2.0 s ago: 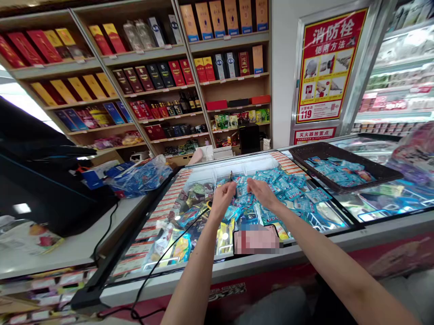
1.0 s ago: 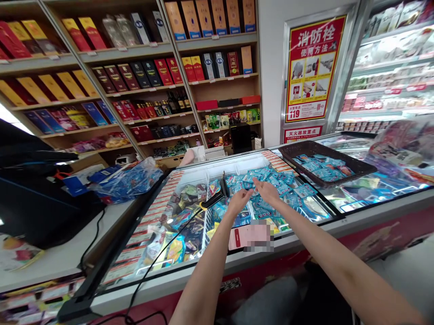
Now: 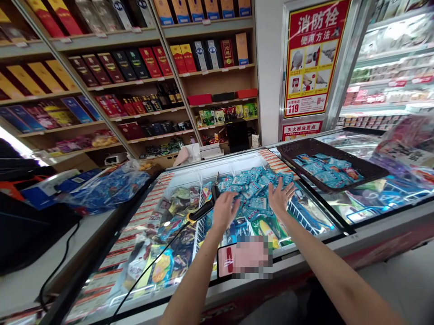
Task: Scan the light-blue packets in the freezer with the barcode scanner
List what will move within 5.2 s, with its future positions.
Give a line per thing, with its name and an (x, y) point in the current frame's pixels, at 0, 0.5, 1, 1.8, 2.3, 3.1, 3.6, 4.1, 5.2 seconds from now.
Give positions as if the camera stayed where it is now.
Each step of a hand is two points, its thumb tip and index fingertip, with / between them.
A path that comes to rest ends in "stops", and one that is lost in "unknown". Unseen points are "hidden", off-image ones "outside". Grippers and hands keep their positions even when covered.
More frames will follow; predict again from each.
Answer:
black barcode scanner: (209, 202) (215, 198) (279, 181) (249, 181) (241, 188) (231, 194) (231, 194) (231, 194) (237, 191)
light-blue packet: hidden hidden hidden (215, 192) (210, 192) (210, 192) (209, 193) (210, 192) (189, 202)
left hand: (239, 202)/(239, 194) (214, 214)/(207, 210) (229, 209)/(230, 203) (217, 194)/(215, 195) (214, 194)/(207, 192) (213, 194)/(210, 190) (213, 194)/(210, 191) (213, 195)/(209, 190) (195, 202)/(183, 198)
right hand: (272, 185)/(283, 179) (237, 201)/(237, 200) (274, 186)/(272, 188) (251, 191)/(253, 192) (244, 196)/(246, 191) (238, 199)/(237, 191) (239, 200)/(238, 192) (239, 200)/(238, 193) (244, 198)/(245, 190)

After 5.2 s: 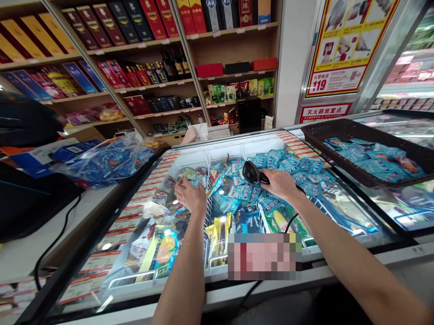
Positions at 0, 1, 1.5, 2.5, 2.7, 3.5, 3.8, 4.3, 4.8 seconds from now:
black barcode scanner: (254, 174) (254, 175) (254, 175) (252, 176) (252, 177) (252, 183) stops
light-blue packet: hidden (226, 188) (222, 184) (218, 173) (224, 176) (231, 178) stops
left hand: (201, 183)/(188, 177) (239, 198)/(232, 185) (216, 183)/(222, 178) (216, 180)/(216, 173) (220, 181)/(222, 174) (228, 183)/(227, 177) stops
right hand: (262, 183)/(263, 174) (262, 184)/(263, 174) (262, 183)/(263, 174) (262, 184)/(261, 173) (262, 186)/(260, 176) (261, 191)/(260, 181) stops

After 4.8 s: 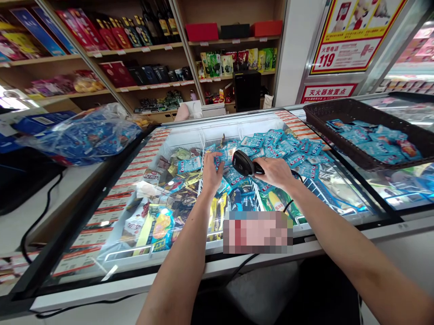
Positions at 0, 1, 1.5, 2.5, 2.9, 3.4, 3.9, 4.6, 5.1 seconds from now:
light-blue packet: (224, 156) (221, 157) (216, 154) (194, 167) stops
light-blue packet: hidden hidden hidden (222, 169) (220, 164) (219, 161) (218, 159) (224, 160) (222, 158)
left hand: (223, 163)/(222, 156) (221, 161)/(219, 156) (212, 160)/(209, 153) (235, 180)/(222, 168) (227, 178)/(218, 163) unknown

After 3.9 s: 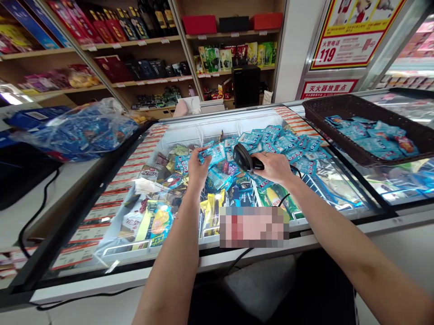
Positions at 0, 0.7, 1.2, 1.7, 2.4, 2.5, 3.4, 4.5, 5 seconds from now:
black barcode scanner: (245, 159) (243, 160) (244, 158) (241, 160) (245, 159) (247, 157) (253, 153) stops
light-blue packet: (215, 154) (220, 156) (218, 154) (216, 154) (207, 151) (197, 151) (186, 162) stops
left hand: (211, 157)/(207, 149) (222, 158)/(217, 153) (217, 157)/(212, 152) (217, 158)/(213, 152) (207, 155)/(200, 148) (197, 154)/(188, 148) (210, 162)/(207, 161) (250, 173)/(241, 169) (244, 182)/(237, 169)
right hand: (254, 169)/(253, 157) (251, 168)/(250, 157) (253, 168)/(251, 155) (249, 169)/(250, 158) (253, 168)/(252, 156) (255, 167)/(255, 155) (261, 163)/(262, 154) stops

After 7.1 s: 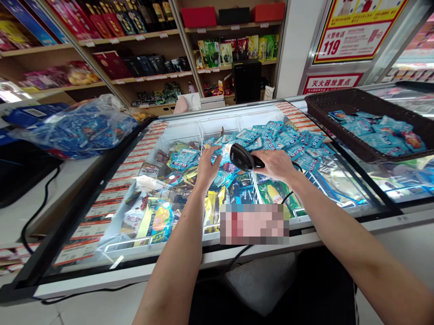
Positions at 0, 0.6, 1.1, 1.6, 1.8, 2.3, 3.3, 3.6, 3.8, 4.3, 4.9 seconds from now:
black barcode scanner: (244, 159) (247, 153) (252, 144) (251, 146) (250, 147) (251, 147) (247, 151) (247, 154) (245, 156) stops
light-blue packet: (223, 154) (205, 147) (187, 155) stops
light-blue packet: hidden hidden hidden (222, 157) (222, 157) (220, 155) (221, 160) (220, 152) (221, 152) (220, 154) (216, 150)
left hand: (220, 156)/(221, 148) (201, 152)/(198, 141) (190, 155)/(183, 150) (228, 161)/(228, 155) (226, 159)/(227, 157) (211, 153)/(211, 153) (222, 156)/(219, 152) (219, 159)/(211, 141) (220, 157)/(218, 149) (220, 157)/(218, 149) (214, 156)/(212, 147)
right hand: (253, 167)/(252, 156) (256, 163)/(254, 149) (260, 155)/(260, 140) (258, 157)/(260, 145) (256, 158)/(259, 146) (257, 158)/(260, 146) (256, 162)/(256, 149) (256, 164)/(255, 151) (255, 165)/(253, 152) stops

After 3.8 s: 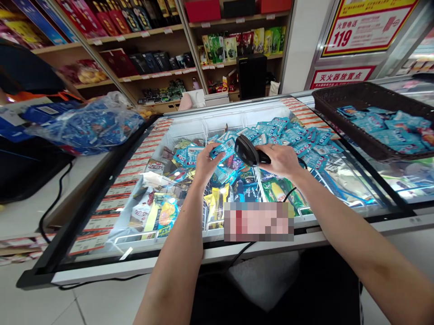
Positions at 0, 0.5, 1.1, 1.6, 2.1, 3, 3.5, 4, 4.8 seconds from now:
black barcode scanner: (249, 153) (247, 156) (248, 154) (252, 151) (255, 147) (258, 143) (257, 144) (250, 153) (249, 154)
light-blue packet: (224, 149) (224, 151) (220, 147) (203, 153) (193, 154) (197, 156) stops
light-blue packet: hidden hidden hidden hidden hidden (237, 159) (235, 157) (227, 150) (227, 151)
left hand: (223, 153)/(221, 146) (224, 153)/(222, 146) (218, 152)/(216, 143) (214, 156)/(214, 152) (208, 156)/(209, 151) (242, 160)/(233, 154) (236, 162)/(225, 156) (225, 153)/(223, 144) (226, 153)/(224, 145)
right hand: (259, 162)/(257, 149) (256, 166)/(256, 154) (257, 164)/(257, 152) (260, 160)/(261, 150) (263, 157)/(265, 148) (264, 154)/(268, 144) (263, 155)/(267, 146) (258, 163)/(257, 150) (257, 164)/(257, 152)

